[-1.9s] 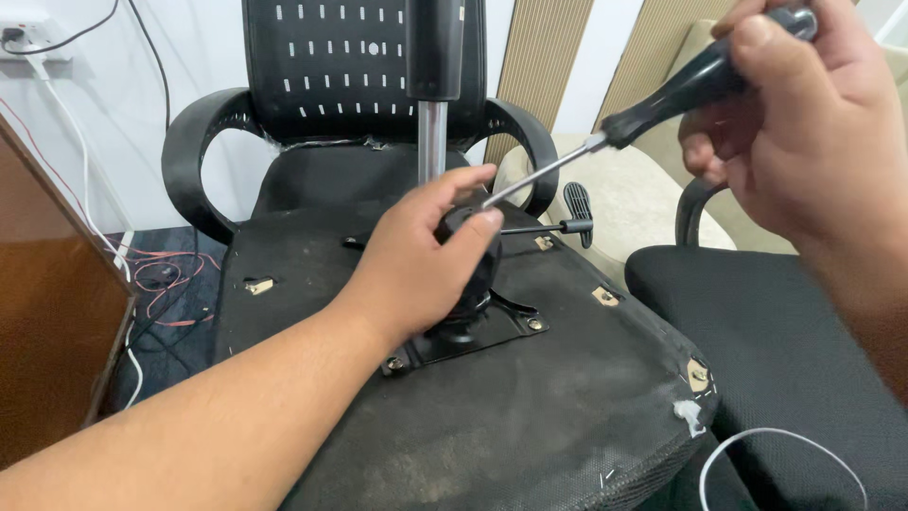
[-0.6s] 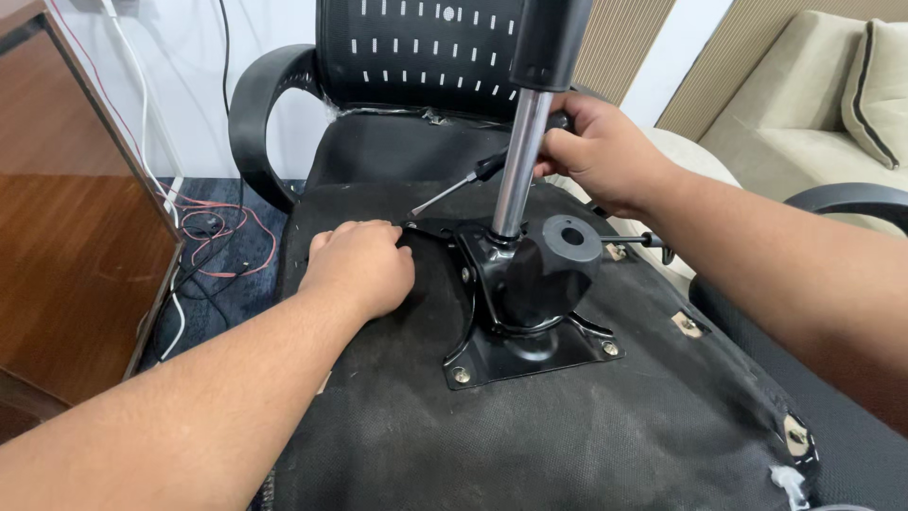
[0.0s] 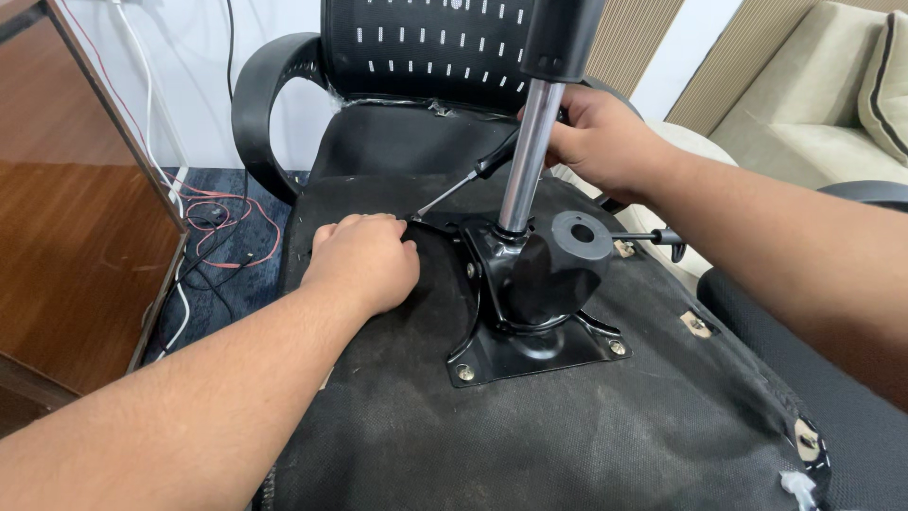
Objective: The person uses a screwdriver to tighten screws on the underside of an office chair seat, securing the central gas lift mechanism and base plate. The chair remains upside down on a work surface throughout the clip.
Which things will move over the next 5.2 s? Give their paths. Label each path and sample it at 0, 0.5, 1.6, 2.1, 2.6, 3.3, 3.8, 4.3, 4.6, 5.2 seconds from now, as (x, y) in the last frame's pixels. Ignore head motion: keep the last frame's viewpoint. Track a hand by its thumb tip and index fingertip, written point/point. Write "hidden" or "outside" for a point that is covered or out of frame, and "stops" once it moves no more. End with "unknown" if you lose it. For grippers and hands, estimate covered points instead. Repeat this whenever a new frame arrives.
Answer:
black-handled screwdriver: (492, 162) (481, 142) (453, 126) (468, 129) (452, 124) (463, 126) (463, 124) (463, 125) (452, 118) (467, 125)
left hand: (407, 246)/(398, 234) (411, 208)/(417, 198) (412, 205)/(427, 202) (414, 205)/(428, 204) (412, 206)/(429, 200) (414, 208)/(433, 201) (418, 206)/(436, 200) stops
right hand: (530, 127)/(524, 128) (511, 110)/(493, 99) (444, 55)/(460, 59) (480, 52)/(492, 79) (462, 44)/(470, 58) (464, 72)/(476, 74) (468, 50)/(471, 64) (466, 54)/(498, 77) (453, 50)/(447, 57) (471, 59)/(489, 72)

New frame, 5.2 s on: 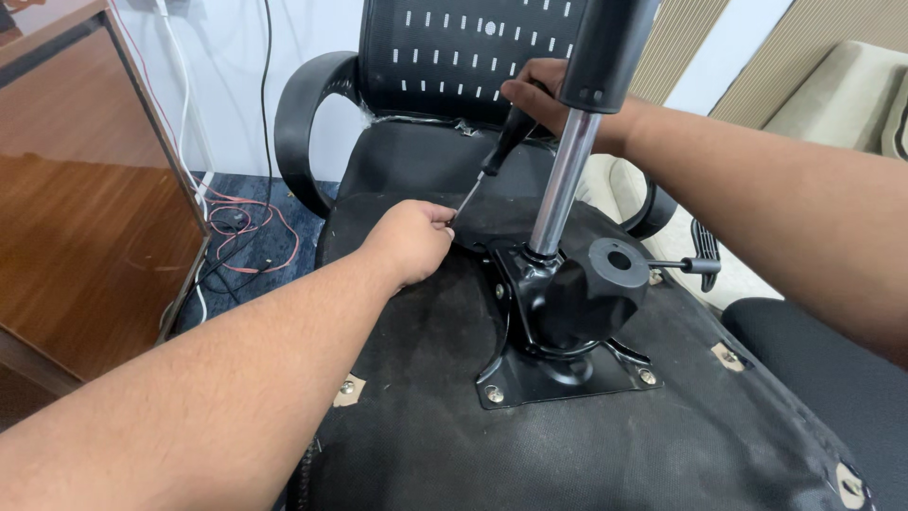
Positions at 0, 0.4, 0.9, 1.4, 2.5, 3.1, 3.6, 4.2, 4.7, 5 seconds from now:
black-handled screwdriver: (501, 152) (502, 153) (498, 149) (500, 149) (496, 152) (500, 158) (528, 158) (729, 219) (732, 249) (731, 259)
left hand: (452, 232)/(463, 220) (450, 232)/(463, 220) (452, 235)/(470, 225) (454, 234)/(470, 225) (452, 239)/(463, 221) (454, 240)/(462, 220) (445, 232)/(445, 196) (448, 240)/(454, 235) (441, 245)/(448, 246) (427, 251)/(446, 243)
right hand: (511, 90)/(525, 102) (509, 93)/(516, 96) (493, 89)/(509, 91) (511, 87)/(513, 93) (510, 96)/(511, 106) (510, 106)/(524, 107) (556, 111)/(561, 125) (822, 188)/(803, 187) (810, 223)/(793, 216) (804, 231)/(786, 225)

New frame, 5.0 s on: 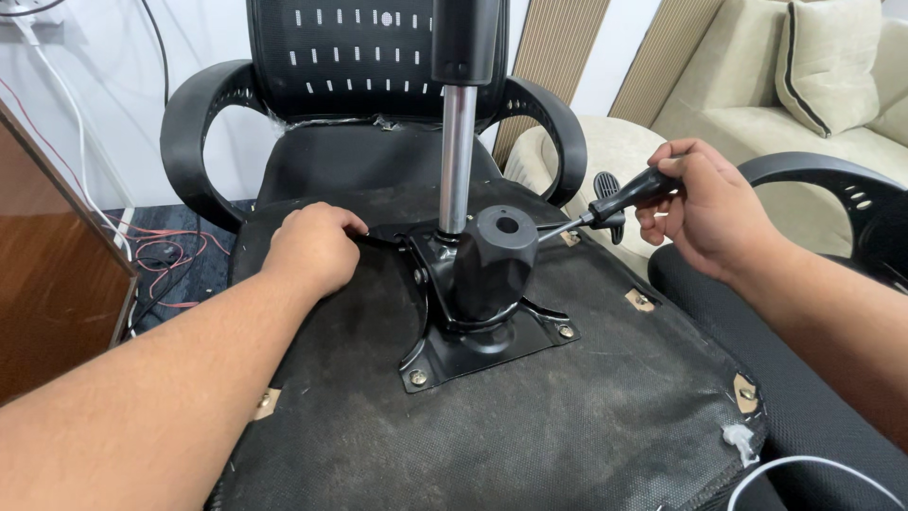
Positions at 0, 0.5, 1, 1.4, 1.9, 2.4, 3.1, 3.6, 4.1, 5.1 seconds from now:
black-handled screwdriver: (619, 202) (621, 198) (674, 160) (714, 204) (725, 246) (699, 253) (679, 250) (790, 248) (882, 304) (879, 297)
left hand: (341, 245)/(361, 234) (339, 246)/(351, 219) (353, 225)/(351, 212) (486, 186)/(459, 214) (615, 404)/(574, 359) (578, 386)/(550, 378) (556, 345)/(558, 283) (602, 382)/(600, 357) (745, 483)/(733, 407) (753, 484)/(720, 396)
right hand: (671, 164)/(657, 162) (672, 165)/(659, 158) (737, 103)/(715, 94) (781, 131)/(746, 97) (791, 189)/(768, 156) (763, 206)/(754, 166) (742, 215)/(744, 166) (859, 193)/(855, 128) outside outside

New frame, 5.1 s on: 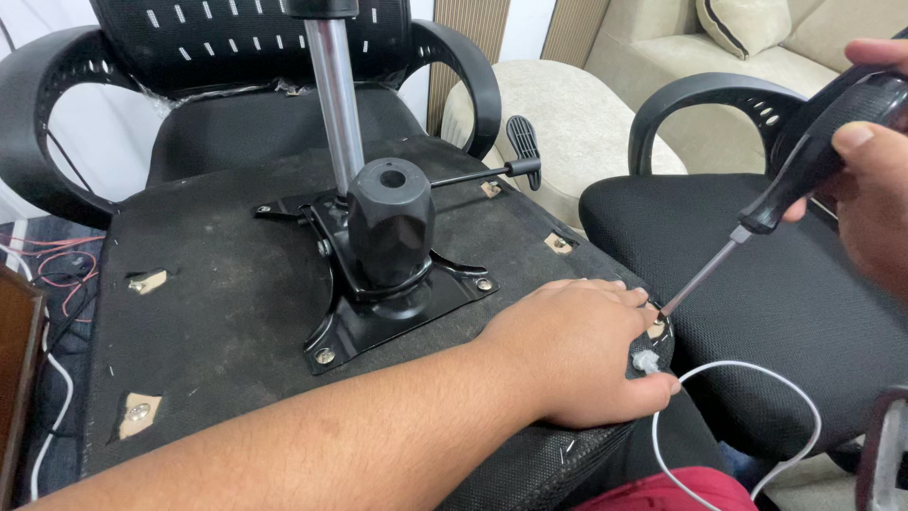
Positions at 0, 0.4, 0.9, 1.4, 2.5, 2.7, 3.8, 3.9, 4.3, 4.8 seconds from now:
black-handled screwdriver: (780, 197) (754, 195) (753, 207) (758, 201) (756, 209) (752, 210) (758, 204) (762, 203) (762, 206) (757, 209)
left hand: (667, 395)/(640, 317) (667, 397)/(641, 315) (682, 309)/(679, 306) (683, 304)/(675, 302) (682, 310)/(672, 305) (682, 309)/(672, 302) (678, 311)/(672, 306) stops
right hand: (836, 138)/(849, 64) (828, 114)/(810, 51) (851, 102)/(814, 62) (819, 123)/(793, 92) (815, 145)/(782, 111) (786, 148)/(789, 128) (804, 134)/(786, 104) (808, 130)/(794, 111) (817, 139)/(785, 110) (790, 150)/(813, 126)

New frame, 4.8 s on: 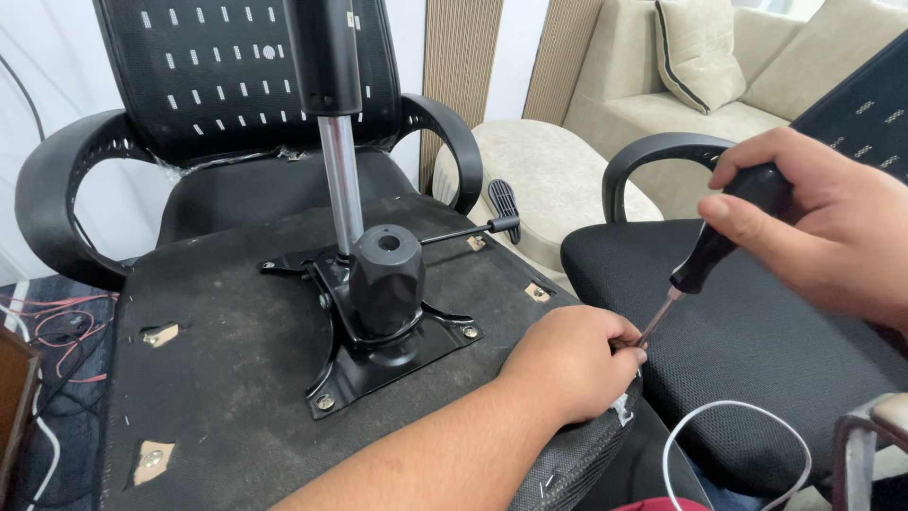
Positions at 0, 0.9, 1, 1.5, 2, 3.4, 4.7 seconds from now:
right hand: (720, 213)/(737, 193) (727, 209)/(735, 198) (751, 207)/(722, 183) (734, 213)/(727, 189) (733, 214)/(745, 202) (745, 222)/(745, 197) (737, 220)/(731, 190)

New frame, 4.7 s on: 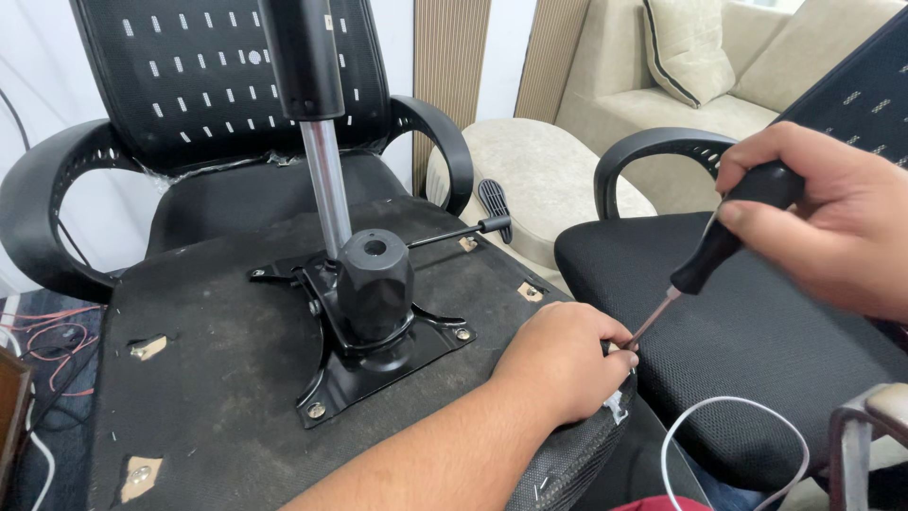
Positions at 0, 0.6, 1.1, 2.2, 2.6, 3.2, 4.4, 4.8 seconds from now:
right hand: (720, 212)/(713, 183) (724, 212)/(732, 189) (719, 208)/(720, 187) (728, 206)/(727, 185) (736, 202)/(730, 177) (721, 213)/(734, 181) (725, 211)/(727, 182) (738, 212)/(736, 186)

